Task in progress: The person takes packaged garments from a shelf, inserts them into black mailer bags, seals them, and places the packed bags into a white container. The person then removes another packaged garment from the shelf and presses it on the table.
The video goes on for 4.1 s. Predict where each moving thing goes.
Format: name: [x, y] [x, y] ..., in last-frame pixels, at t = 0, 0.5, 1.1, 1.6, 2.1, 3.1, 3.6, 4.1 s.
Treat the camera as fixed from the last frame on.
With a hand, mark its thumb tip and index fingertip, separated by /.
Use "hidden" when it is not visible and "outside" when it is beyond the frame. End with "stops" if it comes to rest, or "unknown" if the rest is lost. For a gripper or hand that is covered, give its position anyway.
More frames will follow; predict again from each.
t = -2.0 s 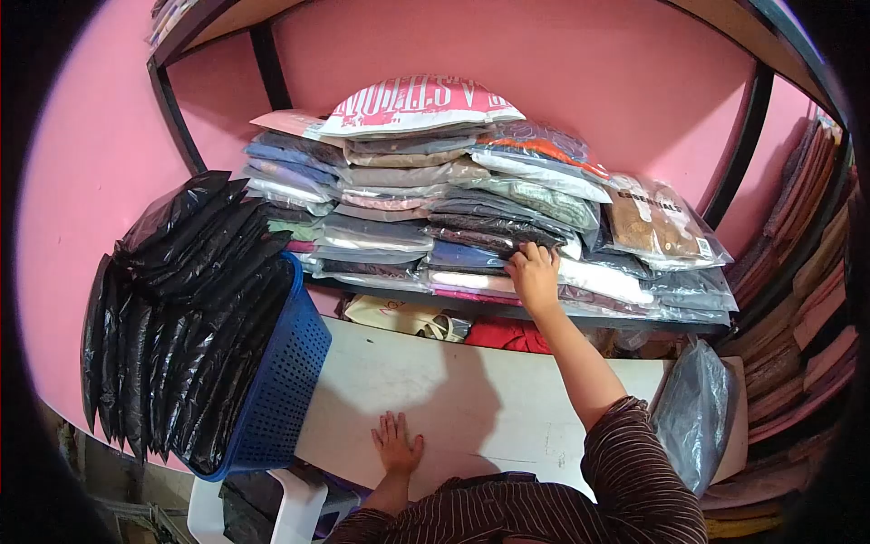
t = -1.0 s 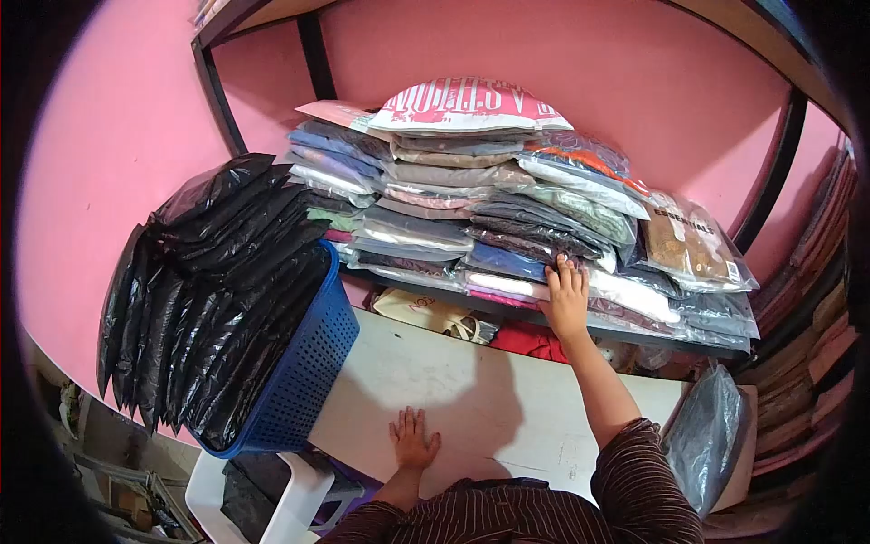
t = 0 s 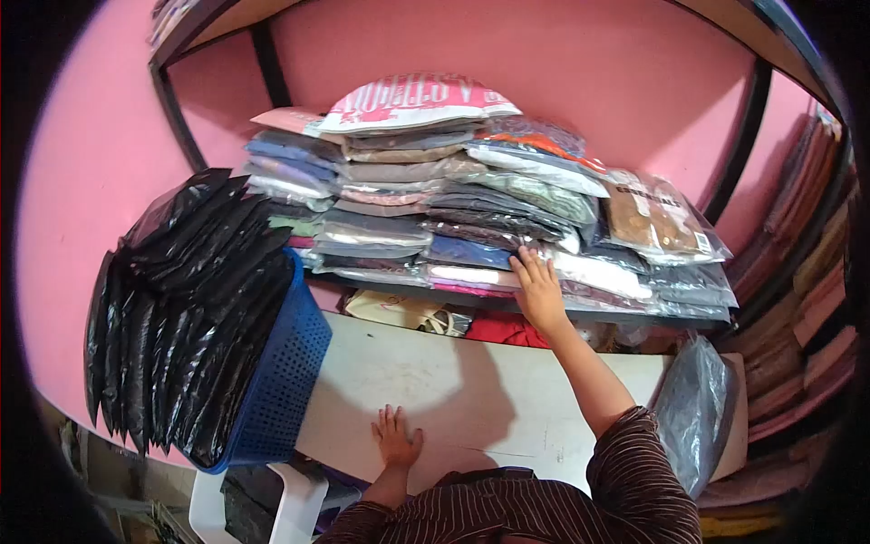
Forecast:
right hand: [523, 290]/[517, 257] [599, 322]/[600, 298] [606, 330]/[611, 304] [605, 332]/[610, 306] [570, 310]/[583, 304] [400, 219]/[400, 210] [400, 212]/[403, 208] [382, 222]/[380, 216]

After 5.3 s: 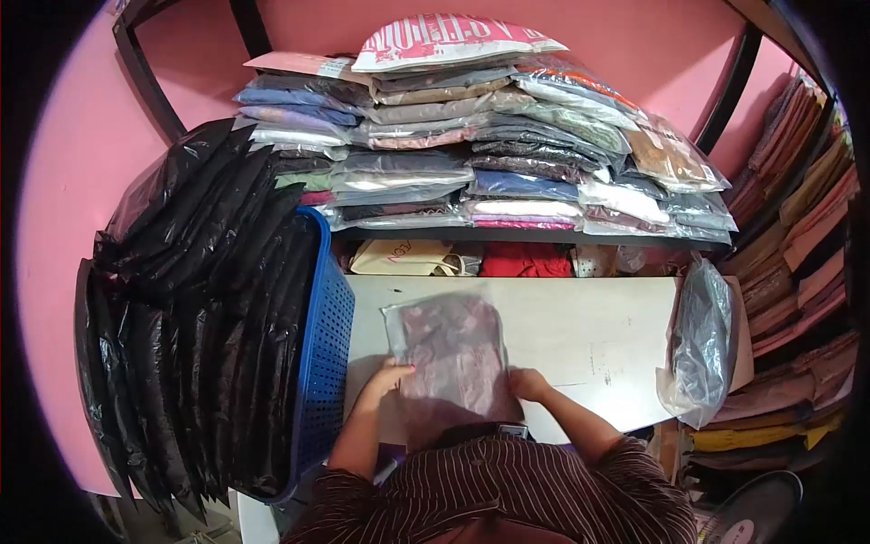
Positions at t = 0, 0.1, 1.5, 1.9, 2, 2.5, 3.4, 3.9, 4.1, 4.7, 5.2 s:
pink patterned garment in frosted plastic bag: [451, 367] [458, 372] [563, 376] [571, 370] [573, 364] [570, 359] [570, 363] [573, 357] [570, 361] [613, 347] [613, 347]
left hand: [414, 366]/[412, 365] [419, 373]/[416, 371] [521, 392]/[509, 386] [562, 389]/[561, 363] [566, 383]/[563, 354] [562, 377]/[560, 348] [548, 366]/[545, 343] [576, 387]/[556, 355] [570, 409]/[558, 374] [600, 384]/[593, 345] unknown
right hand: [509, 385]/[508, 373] [521, 398]/[526, 394] [601, 388]/[606, 388] [572, 391]/[570, 364] [572, 381]/[574, 353] [570, 378]/[571, 351] [561, 403]/[555, 377] [594, 353]/[586, 352] [612, 370]/[618, 365] [684, 405]/[690, 398] [687, 365]/[696, 357]

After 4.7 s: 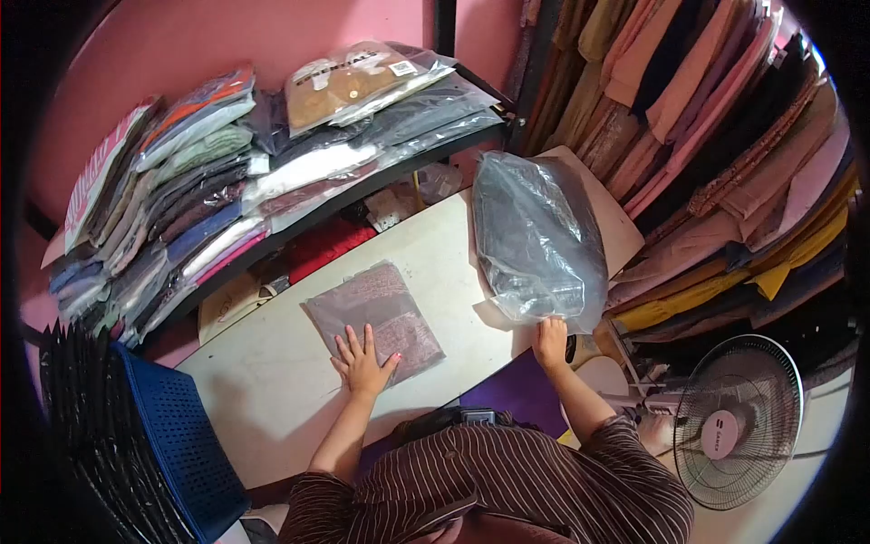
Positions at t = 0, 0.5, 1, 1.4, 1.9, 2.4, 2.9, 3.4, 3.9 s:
black plastic mailer bag: hidden hidden [535, 307] [548, 334] [428, 336] [237, 411] [281, 381] [262, 394] [263, 395]
right hand: [538, 328]/[541, 317] [521, 280]/[531, 265] [538, 271]/[545, 265] [512, 346]/[521, 335] [358, 335]/[364, 340] [253, 389]/[237, 388] [346, 330]/[342, 317] [409, 305]/[437, 286] [408, 320]/[418, 294]

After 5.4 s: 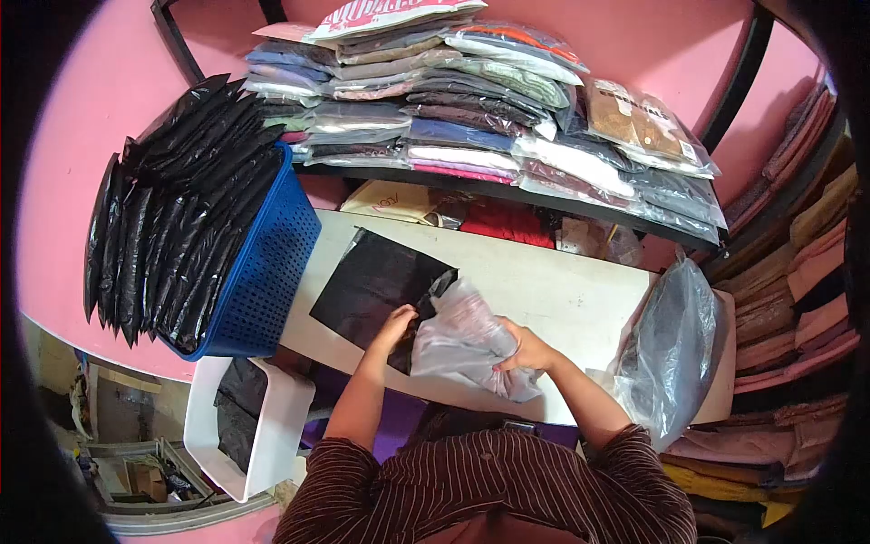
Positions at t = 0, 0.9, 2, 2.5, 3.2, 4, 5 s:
pink patterned garment in frosted plastic bag: [469, 343] [449, 356] [458, 347] [482, 344] [467, 360] [463, 347] [478, 372]
black plastic mailer bag: [381, 292] [362, 292] [376, 291] [384, 303] [409, 283] [463, 267] [467, 290]
left hand: [414, 312]/[417, 317] [404, 308]/[394, 299] [379, 356]/[374, 349] [419, 379]/[424, 358] [407, 347]/[407, 345] [413, 318]/[421, 326] [420, 338]/[416, 328]
right hand: [498, 372]/[486, 321] [465, 346]/[452, 327] [440, 386]/[424, 361] [437, 374]/[430, 356] [489, 293]/[489, 295] [517, 316]/[505, 321] [524, 321]/[518, 320]

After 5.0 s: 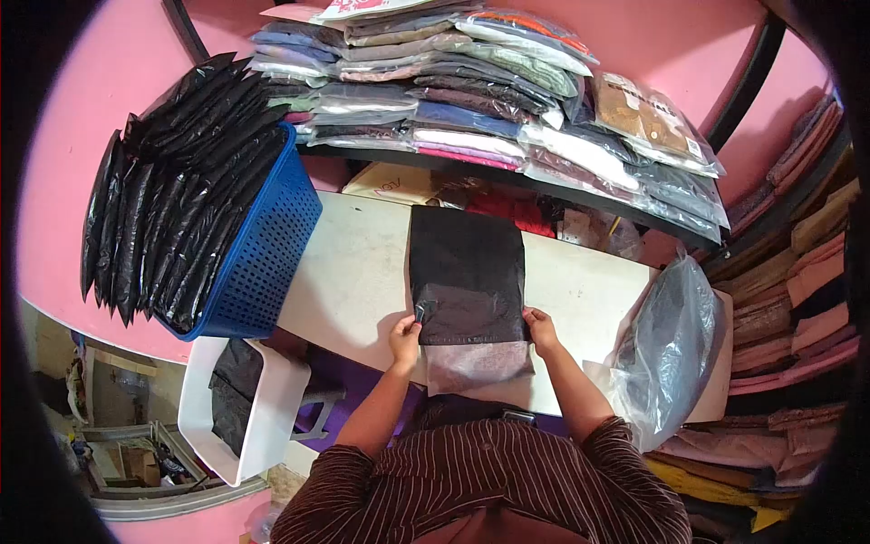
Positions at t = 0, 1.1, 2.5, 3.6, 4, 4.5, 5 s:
pink patterned garment in frosted plastic bag: [476, 359] [470, 273] hidden hidden hidden hidden hidden
black plastic mailer bag: [468, 276] [475, 255] [475, 312] stops
left hand: [418, 322]/[414, 313] [398, 252]/[409, 259] [476, 328]/[468, 294] [470, 289]/[465, 263] [474, 273]/[463, 243] [453, 260]/[440, 236] [442, 294]/[429, 266]
right hand: [524, 309]/[517, 309] [540, 239]/[525, 243] unknown

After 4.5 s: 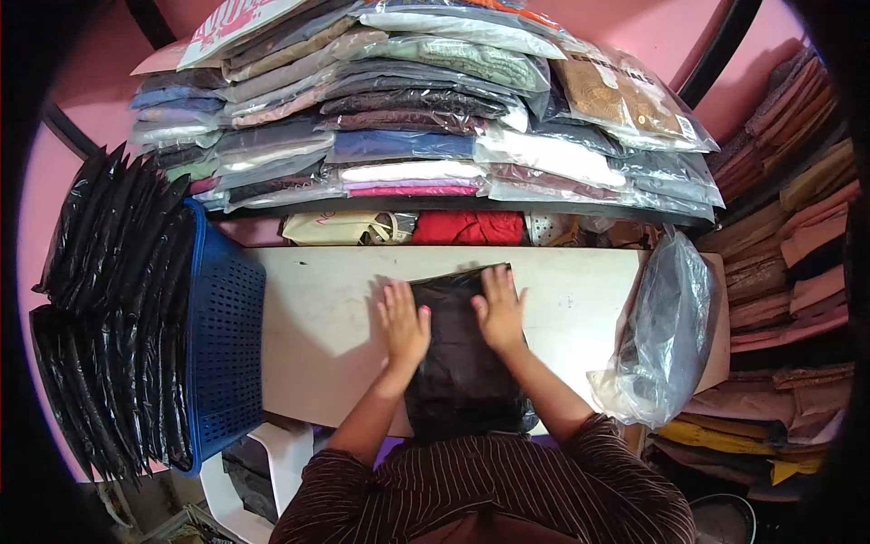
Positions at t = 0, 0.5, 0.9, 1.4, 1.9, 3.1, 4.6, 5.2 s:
black plastic mailer bag: [459, 350] [462, 355] [460, 359] [479, 352] [468, 364] [459, 353] [460, 351] [460, 364]
left hand: [424, 308]/[402, 284] [423, 350]/[400, 324] [426, 382]/[407, 358] [453, 384]/[434, 357] [379, 360]/[380, 341] [457, 367]/[440, 336] [439, 393]/[426, 358] [416, 442]/[412, 407]
right hand: [475, 299]/[489, 271] [503, 337]/[519, 308] [502, 369]/[509, 339] [510, 348]/[507, 339] [433, 420]/[433, 378] [472, 362]/[479, 329] [498, 385]/[498, 349] [536, 418]/[525, 399]

